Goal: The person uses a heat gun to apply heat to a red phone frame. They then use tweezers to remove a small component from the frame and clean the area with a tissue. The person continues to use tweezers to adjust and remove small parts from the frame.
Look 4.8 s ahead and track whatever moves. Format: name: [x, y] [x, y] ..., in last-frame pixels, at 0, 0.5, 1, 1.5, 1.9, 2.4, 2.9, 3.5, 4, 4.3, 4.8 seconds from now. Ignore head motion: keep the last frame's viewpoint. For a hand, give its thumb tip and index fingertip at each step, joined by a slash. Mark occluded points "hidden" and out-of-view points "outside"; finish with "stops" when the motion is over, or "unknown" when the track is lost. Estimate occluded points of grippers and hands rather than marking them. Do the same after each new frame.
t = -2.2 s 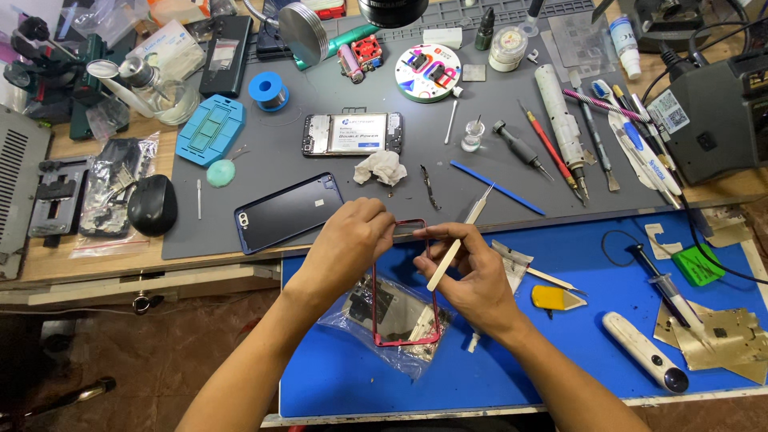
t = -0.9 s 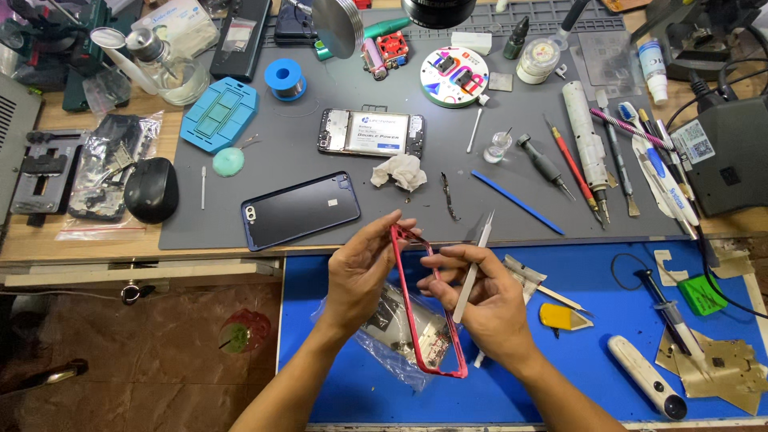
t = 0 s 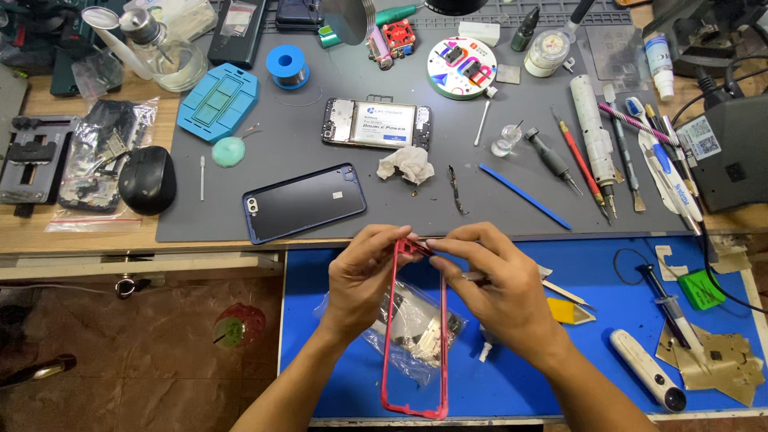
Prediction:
red phone frame: [416, 328] [428, 324] [438, 323] [440, 323] [445, 324] [449, 325] [446, 322] [408, 322] [435, 322] [391, 317] [373, 318]
metal tweezers: [474, 275] [441, 286] [440, 280] [441, 281] [446, 279] [449, 269] [460, 254] [473, 263] [460, 279] [492, 257] [489, 259]
left hand: [410, 255]/[410, 226] [393, 253]/[394, 228] [400, 255]/[401, 233] [405, 258]/[408, 237] [409, 259]/[411, 241] [409, 261]/[407, 236] [408, 258]/[406, 230] [403, 251]/[401, 224] [407, 255]/[406, 229] [395, 245]/[398, 221] [392, 246]/[397, 223]
right hand: [436, 262]/[432, 244] [417, 253]/[401, 250] [421, 250]/[409, 247] [418, 252]/[414, 247] [420, 251]/[418, 252] [418, 246]/[419, 253] [420, 246]/[422, 251] [429, 246]/[423, 237] [428, 245]/[419, 243] [444, 241]/[436, 236] [438, 251]/[427, 245]

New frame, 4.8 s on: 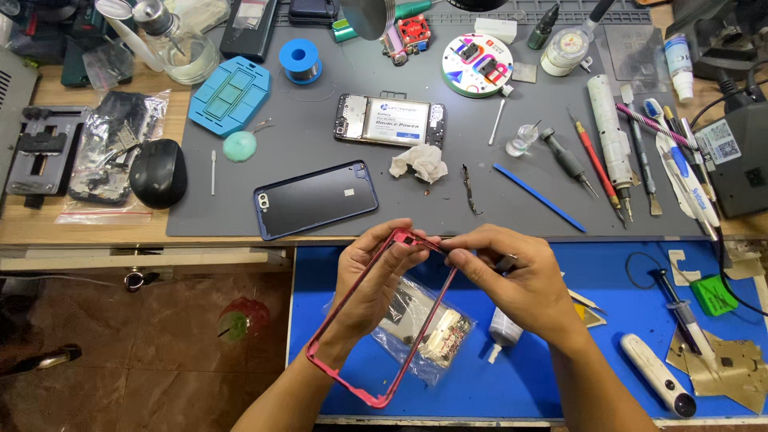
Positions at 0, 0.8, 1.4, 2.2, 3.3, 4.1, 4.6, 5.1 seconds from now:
red phone frame: [384, 318] [463, 323] [467, 327] [465, 330] [376, 312] [338, 280] [363, 301] [376, 310]
metal tweezers: [505, 262] [471, 279] [466, 279] [463, 278] [535, 267] [550, 220] [515, 231] [512, 231]
left hand: [404, 245]/[408, 221] [425, 259]/[430, 237] [431, 264]/[434, 244] [426, 263]/[430, 244] [408, 247]/[416, 219] [398, 249]/[420, 226] [412, 262]/[435, 237] [416, 262]/[432, 235]
right hand: [453, 252]/[442, 245] [441, 251]/[434, 247] [441, 251]/[440, 254] [442, 252]/[440, 254] [500, 236]/[466, 244] [550, 225]/[537, 213] [505, 230]/[498, 231] [493, 232]/[488, 233]

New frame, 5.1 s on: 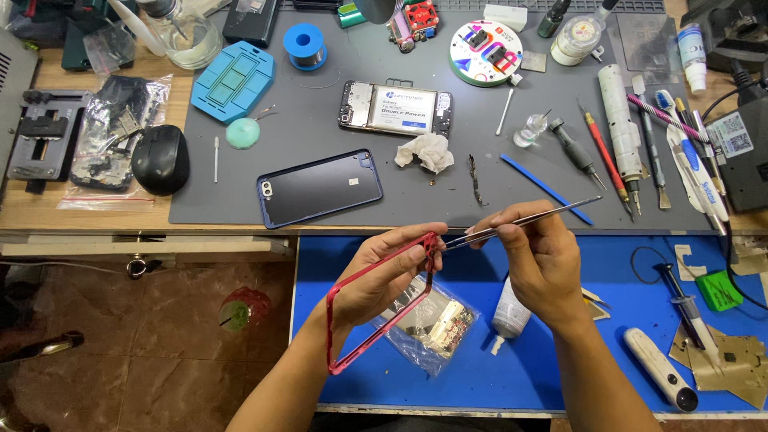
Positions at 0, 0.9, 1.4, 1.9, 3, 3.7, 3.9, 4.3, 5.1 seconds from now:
red phone frame: [380, 300] [376, 292] [376, 294] [378, 301] [384, 282] [393, 287] [379, 280] [388, 298] [422, 322]
metal tweezers: [521, 222] [516, 216] [515, 222] [515, 225] [471, 257] [450, 269] [454, 261] [456, 252] [462, 259]
left hand: [421, 252]/[439, 226] [424, 250]/[443, 229] [424, 248]/[440, 226] [423, 249]/[440, 226] [421, 240]/[432, 216] [425, 242]/[436, 219] [424, 240]/[436, 218] [420, 242]/[428, 217] [418, 245]/[423, 218]
right hand: [502, 223]/[496, 224] [497, 215]/[488, 219] [493, 220]/[487, 225] [495, 225]/[489, 228] [443, 253]/[435, 237] [442, 251]/[439, 248] [446, 250]/[442, 249] [444, 246]/[441, 251] [439, 251]/[434, 247]

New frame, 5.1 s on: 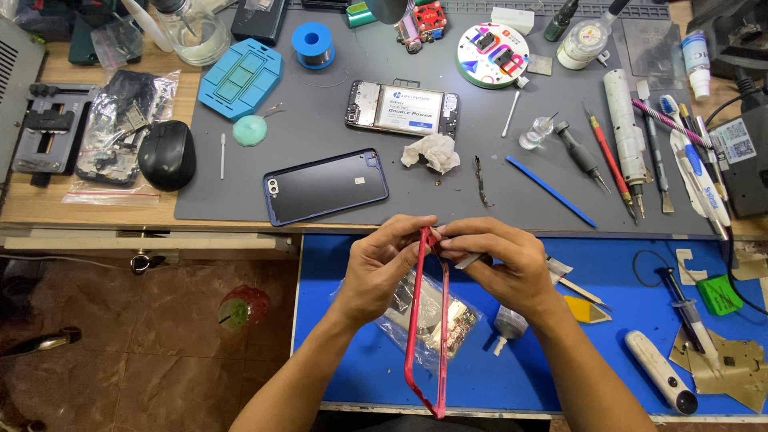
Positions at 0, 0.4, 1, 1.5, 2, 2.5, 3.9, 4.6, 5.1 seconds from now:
red phone frame: [428, 320] [443, 313] [461, 310] [457, 318] [455, 316] [442, 312] [378, 282] [360, 233] [405, 254]
metal tweezers: [469, 258] [498, 256] [490, 242] [492, 235] [488, 230] [487, 229] [502, 228] [499, 236] [490, 248]
left hand: [424, 244]/[430, 217] [426, 243]/[429, 215] [439, 255]/[450, 242] [429, 249]/[437, 226] [426, 244]/[433, 222] [426, 242]/[432, 217] [413, 230]/[421, 205] [413, 229]/[430, 214] [428, 237]/[435, 216]
right hand: [446, 250]/[441, 246] [448, 245]/[453, 241] [443, 251]/[445, 247] [444, 246]/[442, 250] [443, 244]/[443, 247] [443, 239]/[443, 242] [453, 233]/[449, 230] [453, 247]/[447, 240] [446, 256]/[440, 245]

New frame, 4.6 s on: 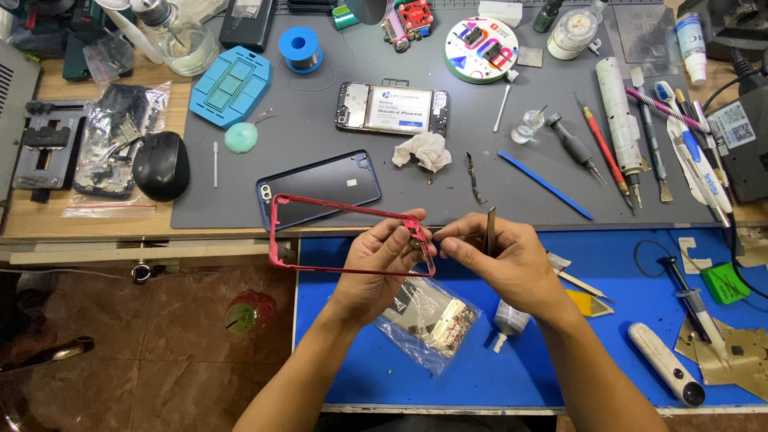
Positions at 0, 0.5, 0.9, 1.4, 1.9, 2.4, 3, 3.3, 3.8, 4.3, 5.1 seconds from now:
red phone frame: [352, 235] [397, 254] [420, 287] [425, 302] [432, 316] [460, 306] [466, 304] [470, 307] [471, 313] [466, 317] [409, 305]
metal tweezers: [490, 233] [481, 245] [461, 250] [463, 252] [466, 255] [478, 247] [476, 244] [476, 243] [475, 241] [474, 238] [491, 229]
left hand: [404, 229]/[421, 213] [420, 237]/[427, 215] [424, 241]/[425, 212] [421, 238]/[420, 209] [410, 241]/[407, 212] [425, 256]/[420, 237] [429, 253]/[426, 239] [427, 252]/[424, 237] [430, 254]/[425, 237] [430, 253]/[424, 236] [405, 234]/[401, 209]
right hand: [444, 245]/[439, 238] [437, 255]/[430, 244] [440, 247]/[438, 247] [438, 246]/[435, 245] [442, 243]/[435, 242] [439, 254]/[439, 246] [439, 250]/[438, 248] [441, 250]/[440, 249] [445, 249]/[445, 255] [447, 246]/[450, 254] [453, 239]/[444, 225]

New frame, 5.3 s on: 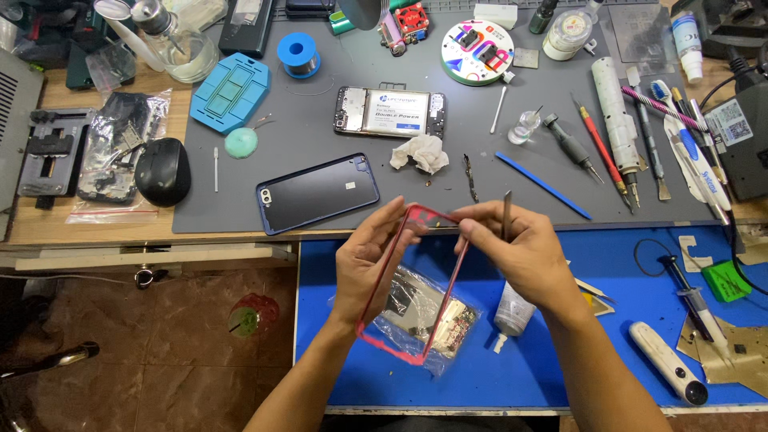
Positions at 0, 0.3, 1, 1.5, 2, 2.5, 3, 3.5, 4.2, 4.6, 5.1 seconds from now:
red phone frame: [413, 283] [421, 232] stops
metal tweezers: [506, 218] [511, 209] [498, 219] [578, 221] [540, 213] [516, 223] [511, 221] [508, 222] [507, 218] [521, 215] [530, 205]
left hand: [406, 230]/[400, 198] [367, 193]/[368, 176] [447, 206]/[442, 203] [442, 200]/[434, 198] [441, 189]/[431, 184] [442, 188]/[437, 182] stops
right hand: [463, 223]/[454, 210] [489, 205]/[484, 194] [475, 214]/[468, 202] [620, 189]/[521, 198] [499, 213]/[500, 193] [484, 219]/[478, 205] [483, 215]/[475, 203] [481, 215]/[474, 206] [482, 212]/[471, 206] [484, 208]/[477, 204] [488, 203]/[482, 203]

